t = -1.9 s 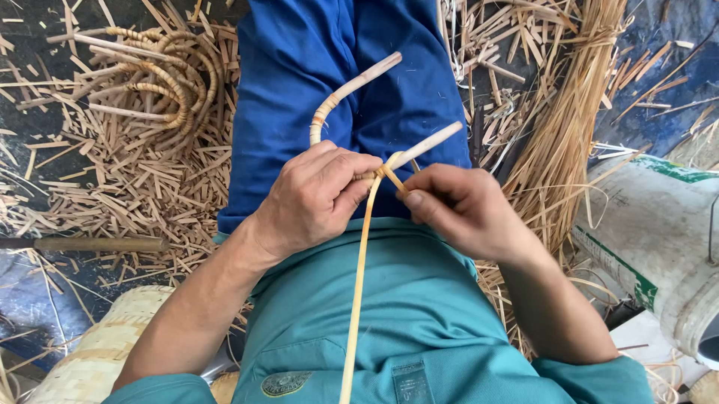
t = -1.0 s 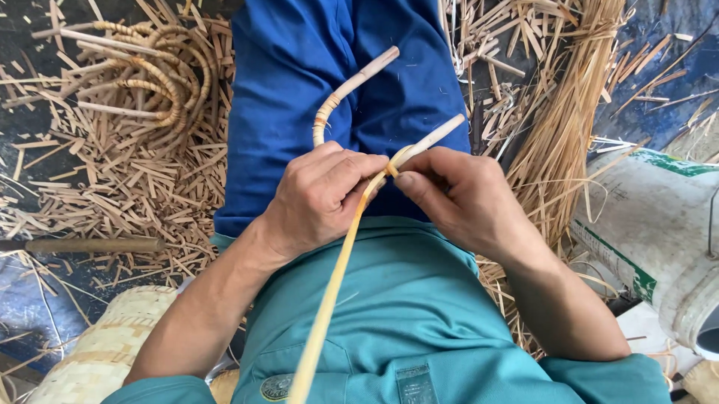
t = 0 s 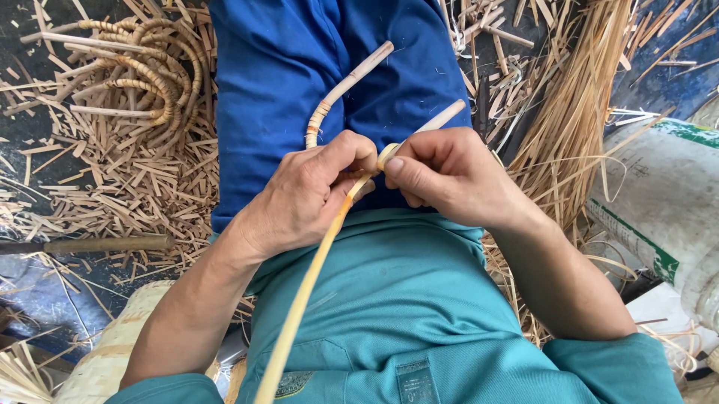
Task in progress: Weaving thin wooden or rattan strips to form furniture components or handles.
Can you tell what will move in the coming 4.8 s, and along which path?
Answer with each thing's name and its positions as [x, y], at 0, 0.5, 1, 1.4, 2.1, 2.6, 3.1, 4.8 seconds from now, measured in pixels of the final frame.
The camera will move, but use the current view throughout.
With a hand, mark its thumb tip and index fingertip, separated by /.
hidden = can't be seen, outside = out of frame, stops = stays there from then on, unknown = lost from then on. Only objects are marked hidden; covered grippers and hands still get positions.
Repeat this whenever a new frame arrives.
U-shaped wrapped rattan handle: [343, 174] [308, 182] [304, 187] [305, 175] [302, 161] [354, 140] [342, 76] [355, 198]
long thin rattan strip: [303, 292] [348, 290] [336, 302] [306, 310] [225, 321] [274, 266] [272, 358] [440, 58]
left hand: [362, 175]/[365, 163] [336, 187]/[339, 162] [337, 189]/[340, 171] [330, 175]/[338, 160] [320, 173]/[325, 151] [299, 182]/[286, 156] unknown
right hand: [390, 165]/[393, 186] [364, 175]/[370, 174] [355, 182]/[358, 178] [349, 175]/[348, 170] [363, 152]/[361, 129] [422, 80]/[411, 78] [535, 123]/[514, 78] [454, 151]/[444, 85]

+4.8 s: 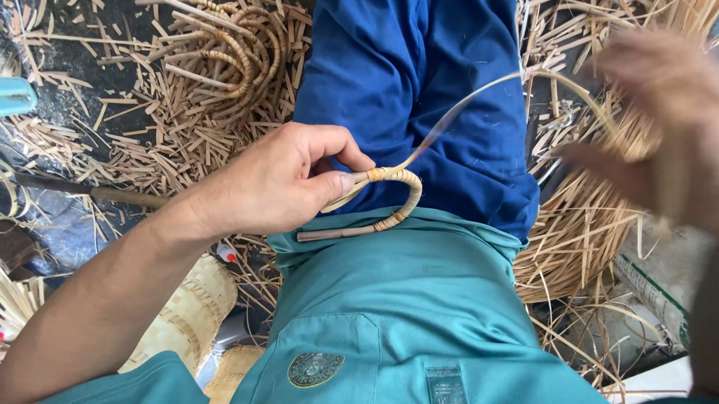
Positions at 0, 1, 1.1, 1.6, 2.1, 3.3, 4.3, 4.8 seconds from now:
U-shaped wrapped rattan handle: [415, 191] [421, 196] [409, 202] [414, 206] [423, 201] [403, 206] [418, 196] [415, 195]
long thin rattan strip: [528, 74] [545, 75] [542, 74] [521, 72] [545, 125] [533, 115] [558, 119] [552, 109]
left hand: [355, 181]/[369, 178] [362, 182]/[375, 177] [363, 186]/[376, 181] [385, 190]/[377, 183] [387, 185]/[379, 183] [369, 206]/[376, 189] [382, 190]/[390, 177] [378, 188]/[379, 180]
right hand: [517, 165]/[524, 100] [438, 193]/[436, 165] [409, 191]/[404, 170] [404, 192]/[407, 186] [417, 188]/[412, 175] [394, 216]/[405, 206] [414, 201]/[417, 190] [405, 201]/[418, 188]

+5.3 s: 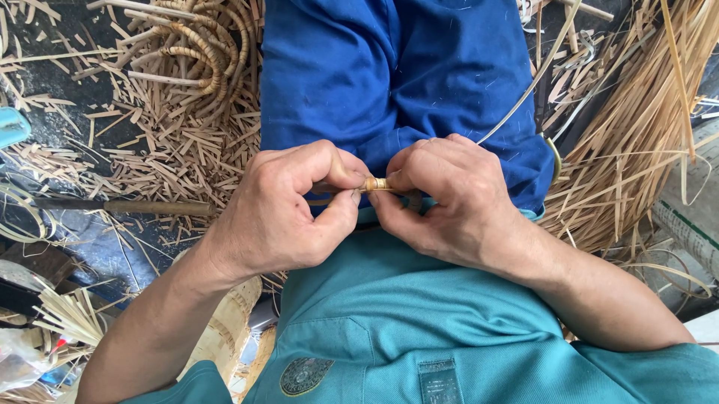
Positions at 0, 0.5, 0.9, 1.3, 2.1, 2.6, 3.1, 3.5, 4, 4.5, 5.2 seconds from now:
U-shaped wrapped rattan handle: [393, 193] [392, 190] [393, 188] [397, 195] [397, 199] [401, 190] [411, 198] [419, 193] stops
long thin rattan strip: [541, 70] [542, 71] [545, 71] [542, 72] [541, 71] [535, 69] [547, 98] [560, 92] [556, 89] [552, 89] [559, 91]
left hand: [350, 194]/[352, 188] [354, 192]/[343, 186] [358, 191]/[362, 181] [366, 192]/[374, 180] [376, 203]/[367, 194] [366, 191]/[360, 167] [368, 184]/[366, 157] [377, 168]/[362, 153] [376, 173]/[364, 166] [372, 186]/[364, 169] [374, 183]/[365, 179]
right hand: [379, 198]/[399, 191] [381, 196]/[398, 189] [395, 198]/[391, 179] [392, 204]/[393, 186] [393, 207]/[404, 195] [390, 190]/[386, 171] [392, 181]/[381, 163] [394, 169]/[381, 153] [394, 173]/[379, 159] [399, 179]/[386, 164] [395, 175]/[385, 161]

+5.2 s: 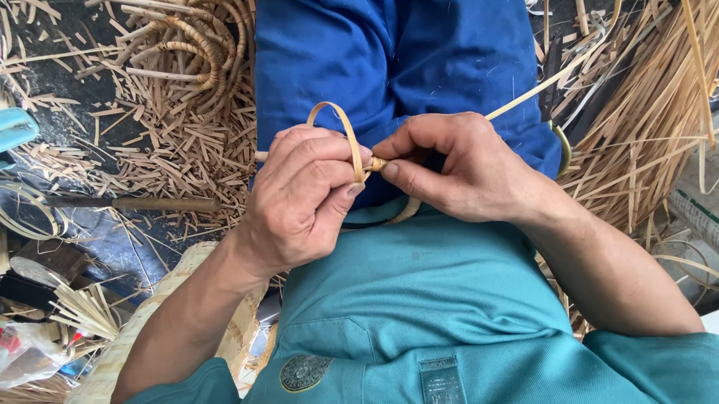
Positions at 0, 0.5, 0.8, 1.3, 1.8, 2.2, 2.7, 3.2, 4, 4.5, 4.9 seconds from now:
U-shaped wrapped rattan handle: [415, 194] [412, 193] [415, 199] [425, 197] [420, 196] [425, 207] [423, 200] [424, 199] [415, 210] [415, 210] [413, 190]
long thin rattan strip: [556, 79] [556, 80] [551, 78] [540, 64] [538, 70] [533, 72] [617, 75] [590, 72] [600, 72] [583, 73] [605, 144]
left hand: [365, 180]/[355, 177] [363, 161]/[353, 152] [374, 174]/[349, 154] [376, 195]/[362, 171] [368, 191]/[352, 186] [362, 198]/[377, 177] [373, 177]/[383, 168] [389, 191]/[399, 188] [360, 201]/[398, 195] [342, 192]/[383, 183] [361, 174]/[378, 152]
right hand: [389, 171]/[378, 157] [386, 172]/[379, 158] [387, 182]/[394, 182] [383, 158]/[384, 165] [394, 144]/[387, 154] [379, 158]/[372, 171] [409, 191]/[419, 175] [499, 209]/[515, 200] [417, 220]/[475, 201] [592, 208]/[620, 213] [410, 179]/[424, 152]

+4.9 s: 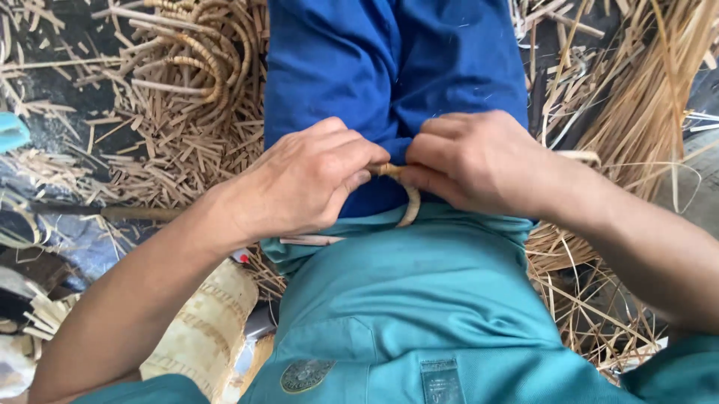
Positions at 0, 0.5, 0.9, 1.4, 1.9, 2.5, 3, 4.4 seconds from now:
U-shaped wrapped rattan handle: [413, 194] [404, 163] [395, 94] [408, 88] outside outside outside [363, 8]
long thin rattan strip: [584, 155] outside outside outside outside outside outside outside
left hand: [365, 178]/[381, 157] [352, 187]/[341, 162] [341, 170]/[301, 151] [345, 168]/[329, 146] [443, 166]/[437, 120] [327, 103]/[333, 55] [329, 114]/[333, 63] [353, 160]/[334, 116]
right hand: [410, 184]/[423, 160] [409, 185]/[427, 169] [399, 160]/[409, 149] [400, 158]/[407, 146] [462, 118]/[452, 85] [505, 93]/[462, 75] [492, 91]/[458, 76] [392, 207]/[401, 159]

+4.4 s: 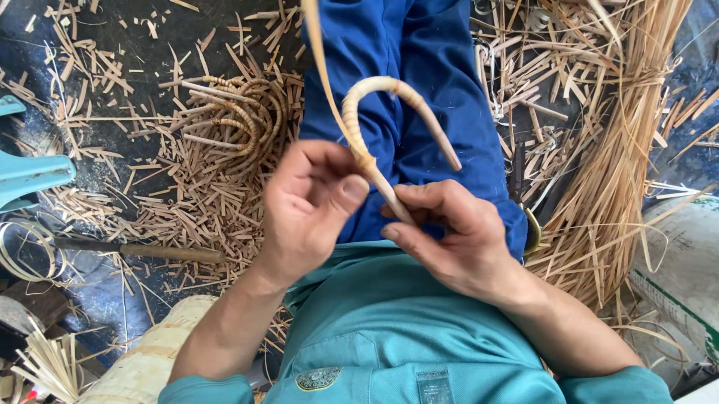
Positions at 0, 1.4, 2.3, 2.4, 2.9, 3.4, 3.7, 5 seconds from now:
U-shaped wrapped rattan handle: [376, 84] [481, 270] [380, 150] [365, 140] [315, 160] [279, 179] [268, 187] hidden
long thin rattan strip: [316, 39] [543, 121] [391, 25] [362, 24] [343, 41] [368, 62] [383, 75] hidden
brass-handled scissors: [526, 211] [526, 211] [526, 211] [526, 211] [542, 224] [342, 201] [349, 205] [527, 190]
left hand: [363, 188]/[351, 155] [428, 232]/[434, 216] [324, 155]/[323, 129] [308, 146]/[314, 113] [292, 174]/[306, 143] [294, 191]/[317, 154] [303, 198]/[321, 170] unknown
right hand: [390, 231]/[399, 193] [455, 253]/[476, 226] [576, 179]/[586, 179] [529, 211]/[532, 212] [536, 234]/[559, 231] [424, 221]/[444, 181] [428, 215]/[455, 195] [483, 194]/[501, 194]

